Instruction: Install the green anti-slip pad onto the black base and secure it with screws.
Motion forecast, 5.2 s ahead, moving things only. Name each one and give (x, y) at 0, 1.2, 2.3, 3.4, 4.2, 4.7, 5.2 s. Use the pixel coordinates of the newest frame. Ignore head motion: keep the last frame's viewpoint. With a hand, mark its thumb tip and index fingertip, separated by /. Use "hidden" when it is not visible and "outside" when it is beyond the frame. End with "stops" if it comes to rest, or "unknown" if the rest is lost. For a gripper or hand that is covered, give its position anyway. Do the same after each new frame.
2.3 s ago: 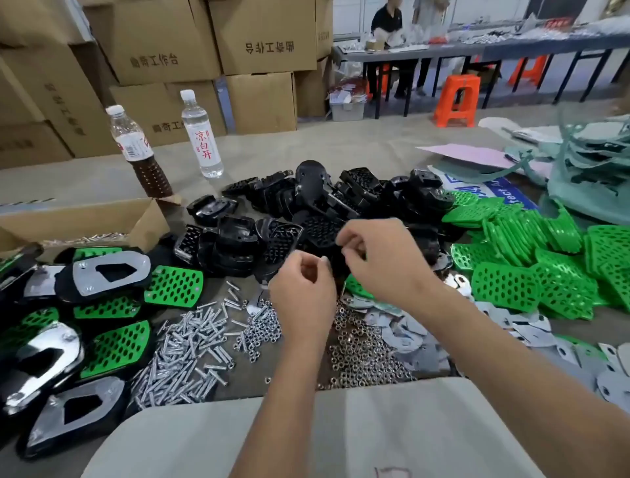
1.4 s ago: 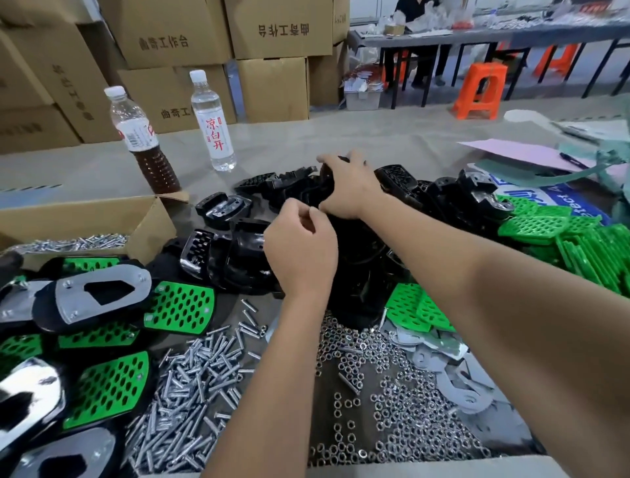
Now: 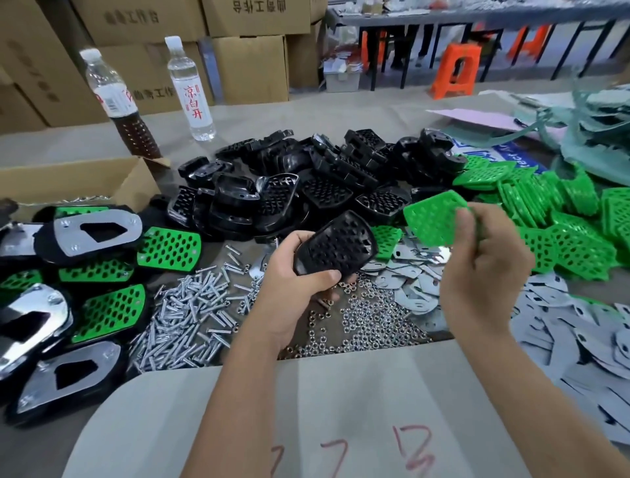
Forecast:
black plastic pedal base: (336, 246) (331, 275) (329, 277) (333, 257) (334, 271) stops
green perforated pad: (436, 218) (376, 261) (376, 258) (402, 241) (353, 267) stops
left hand: (339, 275)/(327, 246) (293, 228)/(334, 253) (292, 228)/(332, 251) (333, 257)/(321, 239) (311, 240)/(340, 244) (344, 255)/(340, 244) (341, 260)/(339, 246)
right hand: (466, 210)/(452, 218) (382, 252)/(387, 249) (379, 254)/(393, 232) (392, 248)/(392, 232) (363, 260)/(360, 243) (365, 261)/(377, 247) (359, 264)/(376, 256)

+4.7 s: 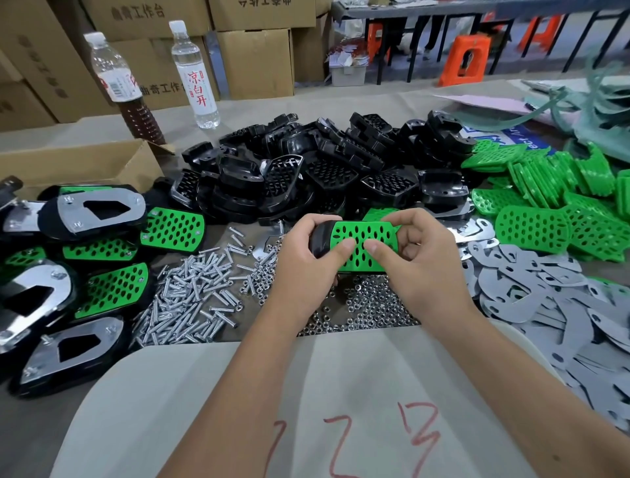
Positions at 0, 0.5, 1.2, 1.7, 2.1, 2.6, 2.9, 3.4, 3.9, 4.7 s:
black plastic pedal base: (340, 245) (342, 247) (342, 259) (348, 252) (350, 250) (347, 249) (352, 249) (354, 245) (359, 245) (363, 260)
green perforated pad: (363, 246) (360, 248) (354, 258) (358, 252) (363, 251) (358, 249) (362, 249) (363, 245) (368, 245) (370, 253)
left hand: (348, 233)/(344, 222) (345, 239)/(343, 224) (328, 221)/(339, 237) (328, 215)/(346, 228) (350, 220)/(352, 228) (349, 220)/(345, 226) (353, 221)/(350, 228) (352, 222)/(347, 224) (354, 214)/(354, 223) (358, 220)/(367, 227)
right hand: (369, 239)/(382, 225) (363, 241)/(381, 233) (359, 250)/(377, 239) (363, 247)/(364, 230) (369, 246)/(371, 228) (370, 241)/(360, 231) (375, 237)/(364, 225) (381, 239)/(370, 223) (384, 240)/(367, 226) (379, 228)/(372, 216)

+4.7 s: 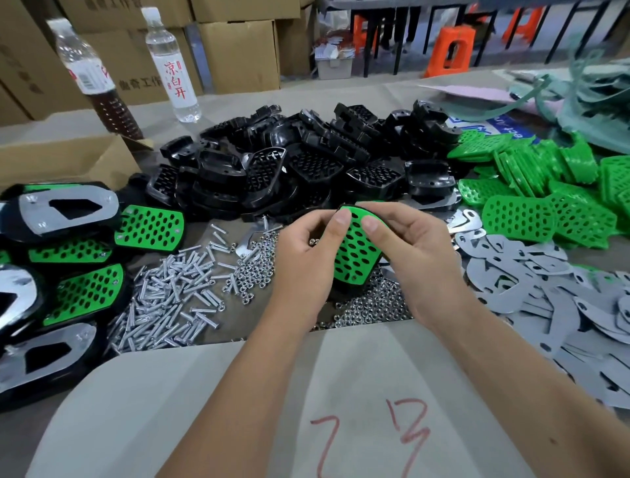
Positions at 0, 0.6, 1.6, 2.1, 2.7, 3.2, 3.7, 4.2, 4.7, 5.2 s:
black plastic pedal base: (349, 254) (347, 255) (348, 248) (344, 250) (350, 260) (356, 257) (350, 256) (351, 232) (351, 223) (344, 211)
green perforated pad: (356, 246) (350, 247) (352, 236) (348, 241) (353, 256) (363, 251) (355, 251) (360, 229) (362, 221) (355, 211)
left hand: (343, 213)/(353, 220) (331, 204)/(344, 232) (339, 223)/(346, 228) (334, 220)/(350, 223) (346, 226)/(358, 239) (358, 243)/(359, 244) (347, 229)/(355, 237) (340, 226)/(341, 225) (331, 228)/(331, 218) (327, 215)/(327, 207)
right hand: (365, 221)/(357, 209) (363, 215)/(355, 239) (377, 209)/(359, 221) (373, 218)/(358, 228) (361, 210)/(366, 241) (371, 216)/(360, 230) (369, 216)/(355, 231) (388, 208)/(370, 212) (389, 210)/(379, 203) (384, 208)/(370, 211)

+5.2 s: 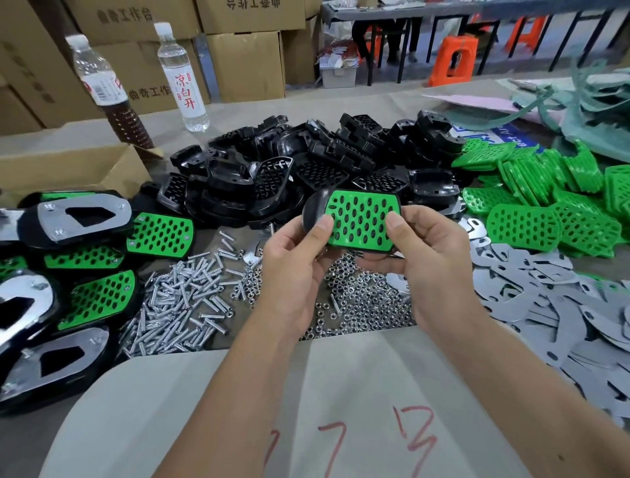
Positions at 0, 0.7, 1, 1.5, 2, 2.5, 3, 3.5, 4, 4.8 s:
black plastic pedal base: (350, 220) (177, 196) (166, 194) (268, 213) (300, 231) (325, 247) (325, 252) (318, 245) (318, 231) (319, 247)
green perforated pad: (361, 220) (189, 199) (176, 196) (270, 217) (305, 238) (327, 258) (327, 262) (323, 256) (323, 238) (320, 259)
silver screw: hidden hidden hidden hidden (347, 236) (343, 228) (335, 236) (337, 231) (336, 231) (322, 218)
left hand: (333, 223)/(334, 216) (175, 199)/(163, 192) (164, 198)/(164, 182) (255, 206)/(264, 194) (296, 221)/(300, 208) (330, 234)/(338, 220) (330, 236)/(340, 228) (322, 232)/(329, 223) (328, 232)/(328, 226) (318, 230)/(329, 220)
right hand: (390, 217)/(376, 219) (200, 297)/(193, 266) (228, 275)/(215, 272) (303, 242)/(313, 251) (354, 221)/(347, 229) (357, 223)/(343, 223) (339, 228)/(342, 239) (348, 230)/(352, 240) (349, 227)/(355, 238) (336, 223)/(340, 232)

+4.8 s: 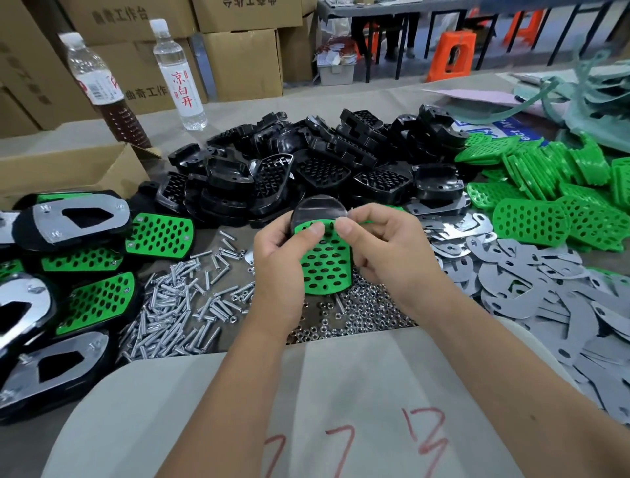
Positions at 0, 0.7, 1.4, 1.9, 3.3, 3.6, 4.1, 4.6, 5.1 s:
black plastic pedal base: (322, 245) (310, 222) (347, 227) (349, 227) (306, 214) (306, 217) (309, 220) (315, 223) (319, 219)
green perforated pad: (324, 257) (315, 229) (355, 235) (359, 238) (312, 223) (310, 222) (313, 227) (321, 231) (324, 226)
silver screw: (324, 216) (312, 204) (353, 206) hidden (314, 198) (311, 199) (319, 203) (328, 205) (330, 198)
silver screw: hidden (369, 232) (356, 224) (346, 217) (296, 202) (290, 204) (296, 206) (308, 209) (304, 205)
silver screw: hidden (322, 287) (322, 287) (322, 287) hidden (318, 246) (327, 248) (333, 255) hidden
left hand: (321, 228)/(333, 217) (303, 220)/(307, 212) (344, 236)/(333, 203) (347, 234)/(336, 203) (295, 215)/(283, 200) (287, 214)/(280, 204) (292, 213)/(286, 205) (305, 218)/(296, 203) (302, 215)/(293, 202)
right hand: (339, 220)/(344, 229) (365, 236)/(346, 230) (374, 207)/(367, 201) (358, 216)/(355, 216) (307, 292)/(328, 284) (321, 249)/(332, 255) (338, 243)/(335, 245) (335, 248)/(335, 255) (331, 237)/(341, 238)

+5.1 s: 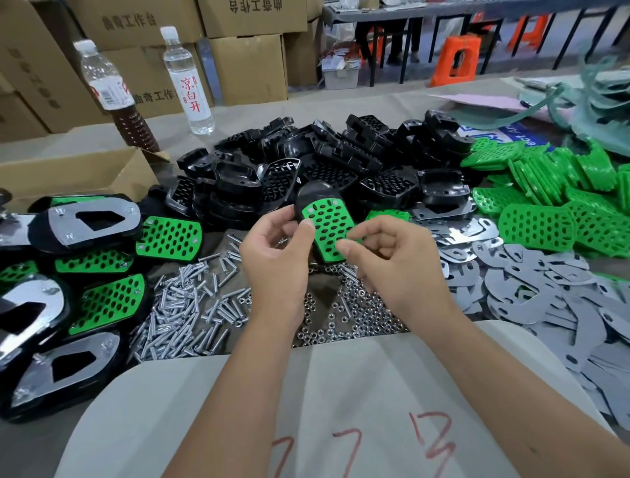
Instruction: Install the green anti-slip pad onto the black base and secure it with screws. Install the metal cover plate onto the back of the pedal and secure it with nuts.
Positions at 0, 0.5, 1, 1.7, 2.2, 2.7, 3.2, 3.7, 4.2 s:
black plastic pedal base: (326, 223) (325, 216) (323, 221) (344, 210) (312, 225) (309, 223) (314, 227) (339, 238) (338, 240)
green perforated pad: (331, 230) (330, 222) (329, 229) (343, 216) hidden hidden hidden hidden hidden
silver screw: (337, 202) (329, 192) (331, 198) (310, 207) (294, 214) (286, 219) (289, 219) (317, 226) (319, 225)
silver screw: (311, 209) (305, 205) (308, 208) (312, 203) (315, 199) (306, 195) (315, 199) (347, 214) (349, 215)
silver screw: hidden hidden hidden hidden hidden (338, 241) (346, 256) (354, 269) (355, 270)
left hand: (309, 219)/(300, 206) (302, 222)/(298, 213) (300, 217)/(294, 216) (333, 216)/(334, 204) (318, 229)/(322, 213) (319, 229)/(314, 212) (321, 233)/(314, 214) (343, 249)/(341, 226) (343, 251)/(343, 228)
right hand: (338, 240)/(348, 242) (344, 231)/(336, 231) (340, 246)/(340, 235) (343, 244)/(361, 220) (353, 258)/(341, 233) (348, 231)/(350, 224) (334, 253)/(351, 234) (453, 230)/(438, 203) (435, 212)/(434, 224)

